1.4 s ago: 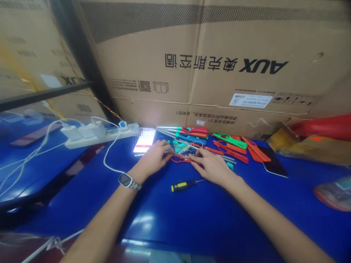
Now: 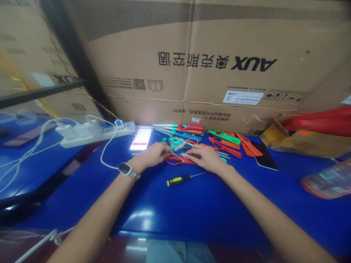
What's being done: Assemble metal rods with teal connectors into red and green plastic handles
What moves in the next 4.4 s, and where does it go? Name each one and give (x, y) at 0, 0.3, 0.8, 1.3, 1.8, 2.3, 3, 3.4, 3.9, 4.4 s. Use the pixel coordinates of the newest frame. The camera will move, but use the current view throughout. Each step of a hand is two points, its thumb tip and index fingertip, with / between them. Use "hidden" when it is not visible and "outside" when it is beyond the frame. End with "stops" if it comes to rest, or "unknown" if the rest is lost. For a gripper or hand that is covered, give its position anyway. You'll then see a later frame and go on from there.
teal trigger piece: hidden hidden hidden (180, 143) (183, 150) (182, 154) (174, 157) (175, 159) (174, 161) (173, 161)
left hand: (169, 154)/(174, 156) (170, 154)/(174, 155) (170, 149)/(172, 150) (176, 149)/(183, 144) (183, 148)/(184, 145) (182, 147)/(182, 146) (171, 155)/(170, 157) (171, 158)/(173, 157) (169, 158)/(173, 159) (168, 158)/(172, 160)
right hand: (188, 157)/(185, 155) (189, 157)/(185, 155) (179, 143)/(179, 141) (180, 149)/(179, 147) (183, 148)/(182, 145) (181, 150)/(181, 149) (180, 160)/(176, 156) (177, 163)/(175, 159) (184, 164)/(182, 162) (184, 167)/(181, 164)

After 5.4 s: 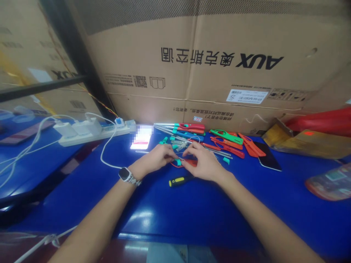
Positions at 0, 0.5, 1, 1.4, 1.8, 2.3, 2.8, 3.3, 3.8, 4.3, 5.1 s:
red handle base shell: (185, 163) (178, 162) (178, 162) (177, 162) (178, 163) (179, 164) (180, 163) (179, 163) (179, 162) hidden hidden
teal trigger piece: (179, 162) (180, 159) (181, 160) (180, 160) (179, 160) (179, 160) (180, 159) (181, 159) (182, 158) (182, 156) hidden
left hand: (173, 159)/(179, 161) (173, 164)/(175, 164) (173, 163)/(175, 165) (173, 163)/(174, 165) (174, 163)/(175, 166) (174, 163)/(177, 167) (174, 163)/(176, 168) (175, 162)/(176, 162) (176, 162)/(176, 160) (176, 161)/(178, 164) (175, 160)/(176, 164)
right hand: (183, 163)/(183, 159) (180, 160)/(181, 159) (180, 161)/(180, 161) (180, 160)/(178, 159) (180, 160)/(178, 160) (183, 157)/(179, 158) (178, 158)/(176, 155) (182, 160)/(181, 164) (182, 160)/(181, 158) (182, 158)/(183, 153) (184, 158)/(183, 156)

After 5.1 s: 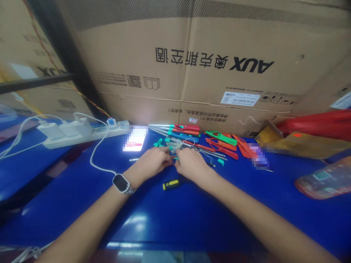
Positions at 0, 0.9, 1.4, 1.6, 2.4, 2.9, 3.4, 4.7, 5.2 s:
teal trigger piece: hidden (178, 158) (179, 157) (179, 157) (171, 162) stops
metal rod: (135, 159) (135, 159) (136, 160) (137, 158) (128, 157) (133, 158) (136, 156) (131, 155) (125, 162)
left hand: (169, 163)/(171, 166) (170, 162)/(170, 166) (171, 163)/(171, 166) (172, 162)/(173, 167) (169, 161)/(169, 159) (175, 168)/(176, 166) (175, 167)/(174, 166) (164, 161)/(168, 161) (164, 161)/(163, 167)
right hand: (178, 160)/(178, 158) (179, 160)/(180, 161) (179, 160)/(177, 159) (180, 160)/(179, 160) (183, 166)/(181, 166) (182, 155)/(181, 154) (183, 163)/(185, 163) (185, 165)/(180, 163) (185, 165)/(179, 163)

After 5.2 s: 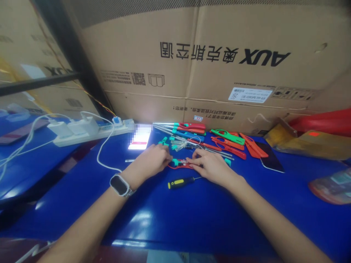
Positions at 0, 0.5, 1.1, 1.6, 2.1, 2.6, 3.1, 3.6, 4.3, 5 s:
red handle base shell: (184, 164) (181, 166) (182, 164) (183, 163) (182, 163) (183, 161) (188, 161) (195, 161) (189, 161) (184, 161)
metal rod: (131, 161) (127, 163) (133, 161) (133, 157) (132, 158) (131, 160) (136, 160) (143, 158) (140, 157) (136, 157)
left hand: (169, 160)/(168, 165) (170, 168)/(173, 157) (173, 167)/(176, 157) (163, 158)/(169, 159) (162, 158)/(167, 161) (162, 161)/(168, 151) (177, 150)/(183, 149) (178, 161)/(190, 162) (175, 161)/(185, 165) (160, 145)/(165, 145)
right hand: (190, 164)/(184, 162) (190, 165)/(185, 162) (191, 166)/(188, 156) (193, 169)/(188, 156) (194, 167)/(188, 156) (194, 166)/(189, 152) (195, 167)/(191, 156) (208, 169)/(201, 160) (192, 169)/(185, 159) (189, 153)/(185, 151)

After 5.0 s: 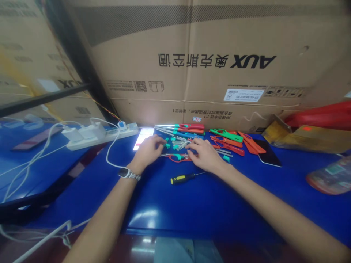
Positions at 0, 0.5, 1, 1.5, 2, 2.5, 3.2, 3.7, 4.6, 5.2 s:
red handle half shell: (230, 148) (230, 148) (230, 148) (233, 142) (202, 149) (184, 151) (185, 154) (189, 154) (221, 143) (227, 146)
left hand: (162, 145)/(167, 145) (171, 148)/(176, 147) (200, 146)/(204, 147) (222, 139)/(223, 139) (191, 144)/(190, 141) (174, 155)/(176, 147) (175, 142)/(174, 143) (177, 141)/(176, 142) (207, 144)/(207, 144) (222, 138)/(224, 136)
right hand: (189, 151)/(186, 150) (199, 146)/(195, 147) (227, 150)/(222, 148) (232, 148)/(228, 142) (200, 158)/(197, 149) (185, 156)/(184, 148) (189, 151)/(188, 157) (194, 148)/(195, 159) (226, 146)/(226, 142) (226, 140)/(224, 141)

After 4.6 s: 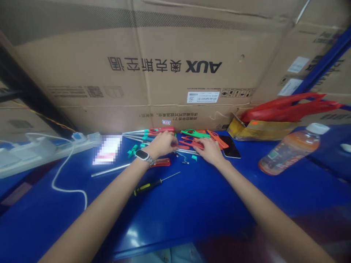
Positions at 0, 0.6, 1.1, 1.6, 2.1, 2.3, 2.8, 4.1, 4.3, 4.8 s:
red handle base shell: (159, 162) (159, 162) (155, 164) (152, 166) (153, 167) (153, 167) (151, 166) (150, 167) (152, 164) (153, 155)
metal rod: (111, 170) (111, 170) (111, 170) (109, 171) (106, 171) (107, 170) (134, 165) (119, 154) (118, 149) (133, 139)
orange-red handle half shell: (201, 131) (192, 136) (156, 156) (153, 162) (154, 163) (154, 163) (152, 163) (151, 164) (153, 162) (155, 152)
left hand: (176, 147)/(176, 147) (186, 140)/(187, 138) (152, 165)/(153, 153) (135, 170)/(138, 161) (133, 165)/(140, 163) (133, 165)/(140, 163) (131, 167)/(136, 165) (139, 164)/(143, 163) (140, 161)/(144, 159) (141, 145)/(144, 149)
right hand: (195, 146)/(195, 142) (189, 142)/(189, 143) (157, 160)/(155, 151) (154, 167)/(153, 160) (154, 168)/(152, 161) (152, 168)/(150, 161) (152, 170)/(149, 162) (144, 166)/(150, 166) (146, 164)/(152, 164) (149, 153)/(151, 155)

